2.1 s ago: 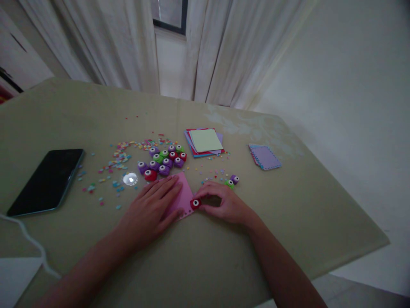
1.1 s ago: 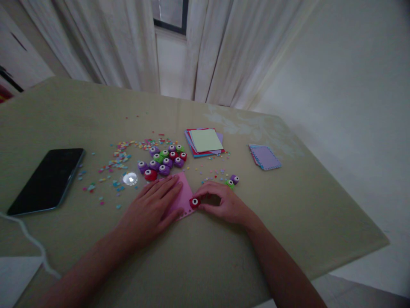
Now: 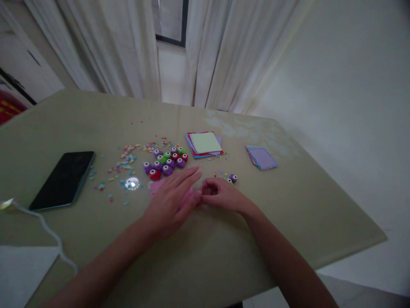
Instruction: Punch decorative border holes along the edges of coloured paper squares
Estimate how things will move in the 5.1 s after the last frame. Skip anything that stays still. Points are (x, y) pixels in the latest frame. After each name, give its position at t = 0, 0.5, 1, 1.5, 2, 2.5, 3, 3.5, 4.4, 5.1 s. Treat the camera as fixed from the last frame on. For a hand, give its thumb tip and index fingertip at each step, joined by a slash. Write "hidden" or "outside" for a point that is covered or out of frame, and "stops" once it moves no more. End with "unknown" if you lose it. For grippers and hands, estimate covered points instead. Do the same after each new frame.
pink paper square: (179, 196) (179, 196) (179, 196) (179, 203) (181, 204) (179, 195) (180, 194) (180, 193) (180, 193) (171, 196)
purple craft punch: (181, 163) (181, 163) (181, 163) (181, 163) (200, 178) (197, 191) (197, 194) (196, 197) (193, 198) (193, 200)
left hand: (198, 192)/(203, 175) (238, 186)/(241, 178) (207, 176)/(217, 172) (188, 208)/(192, 192) (186, 220)/(192, 194) (183, 207)/(187, 186) (183, 209)/(186, 186) (184, 209)/(188, 182) (187, 209)/(190, 182) (189, 200)/(194, 178)

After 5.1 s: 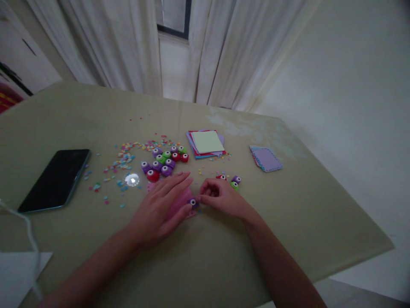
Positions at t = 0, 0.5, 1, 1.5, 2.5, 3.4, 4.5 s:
purple craft punch: (193, 204) hidden hidden hidden (222, 186) stops
purple craft punch: (167, 171) (167, 171) (167, 171) (167, 171) (196, 192) (194, 197) (189, 198)
left hand: (188, 205)/(194, 181) (238, 194)/(241, 181) (208, 179)/(217, 173) (183, 208)/(190, 192) (182, 213)/(186, 188) stops
right hand: (195, 199)/(201, 199) (237, 194)/(235, 166) (186, 191)/(193, 191) (199, 184)/(201, 184) (196, 195)/(193, 189) (196, 202)/(191, 196) (191, 201)/(187, 194)

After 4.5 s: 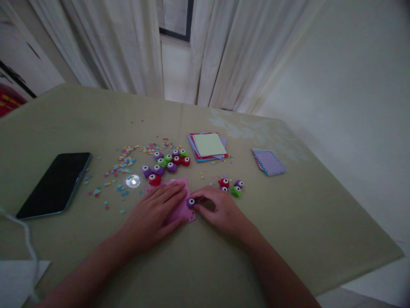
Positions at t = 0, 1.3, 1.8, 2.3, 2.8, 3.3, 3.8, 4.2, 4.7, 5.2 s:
pink paper square: (178, 203) (165, 201) (165, 201) (165, 201) (178, 204) (179, 206) (176, 199) (173, 197) stops
red craft punch: (186, 161) (186, 161) (186, 161) (186, 161) (186, 161) (190, 170) (199, 186) (196, 184) (191, 190) (192, 192)
left hand: (185, 218)/(188, 190) (206, 183)/(214, 178) (231, 185)/(236, 186) (212, 177)/(220, 175) (179, 207)/(187, 202) (186, 219)/(188, 195) (182, 210)/(184, 191) (177, 204)/(183, 189) (178, 206)/(181, 190) (179, 207)/(180, 191)
right hand: (193, 206)/(189, 199) (189, 195)/(192, 194) (191, 174)/(191, 168) (187, 196)/(192, 198) (201, 188)/(201, 189) (191, 173)/(188, 169) (201, 188)/(198, 186) (192, 189)/(192, 184) (188, 194)/(186, 190) (190, 189)/(190, 193)

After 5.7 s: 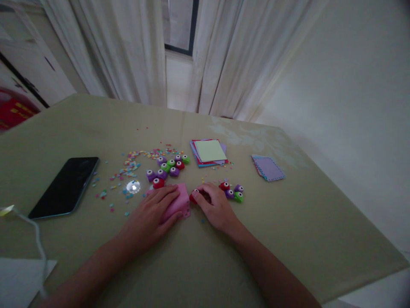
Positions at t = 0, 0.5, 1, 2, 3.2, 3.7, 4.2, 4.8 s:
pink paper square: (175, 203) (176, 203) (176, 204) (176, 206) (161, 203) (161, 203) (161, 203) (173, 211)
red craft punch: (195, 196) (194, 197) (191, 199) (188, 201) hidden hidden hidden (215, 175)
purple craft punch: (174, 172) (174, 172) (174, 172) (174, 172) (174, 172) (174, 172) (174, 172) (186, 186)
left hand: (181, 213)/(182, 195) (181, 214)/(181, 193) (183, 218)/(181, 191) (183, 220)/(182, 192) (222, 189)/(228, 176) (222, 188)/(228, 187) (198, 192)/(204, 191) (179, 224)/(184, 197)
right hand: (192, 193)/(193, 197) (191, 196)/(191, 196) (188, 201)/(188, 195) (188, 202)/(186, 198) unknown

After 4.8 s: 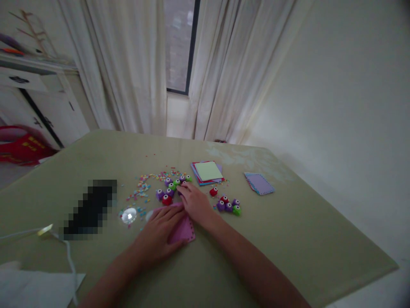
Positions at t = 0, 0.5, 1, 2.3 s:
purple craft punch: (190, 202) (200, 212) (200, 211) (196, 216)
right hand: (183, 195)/(175, 189) (200, 218)/(197, 209) (200, 217)/(197, 208) (199, 220)/(193, 213)

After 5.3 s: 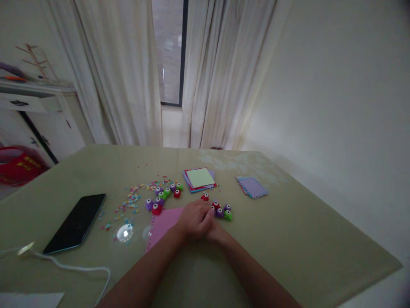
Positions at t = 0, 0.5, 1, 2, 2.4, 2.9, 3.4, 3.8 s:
pink paper square: (164, 226) (164, 226) (164, 226) (173, 242) (175, 246) (169, 239) (169, 241) (158, 253)
purple craft punch: (160, 202) (160, 202) (160, 202) (160, 202) (163, 205) (188, 221) (192, 215) (196, 213)

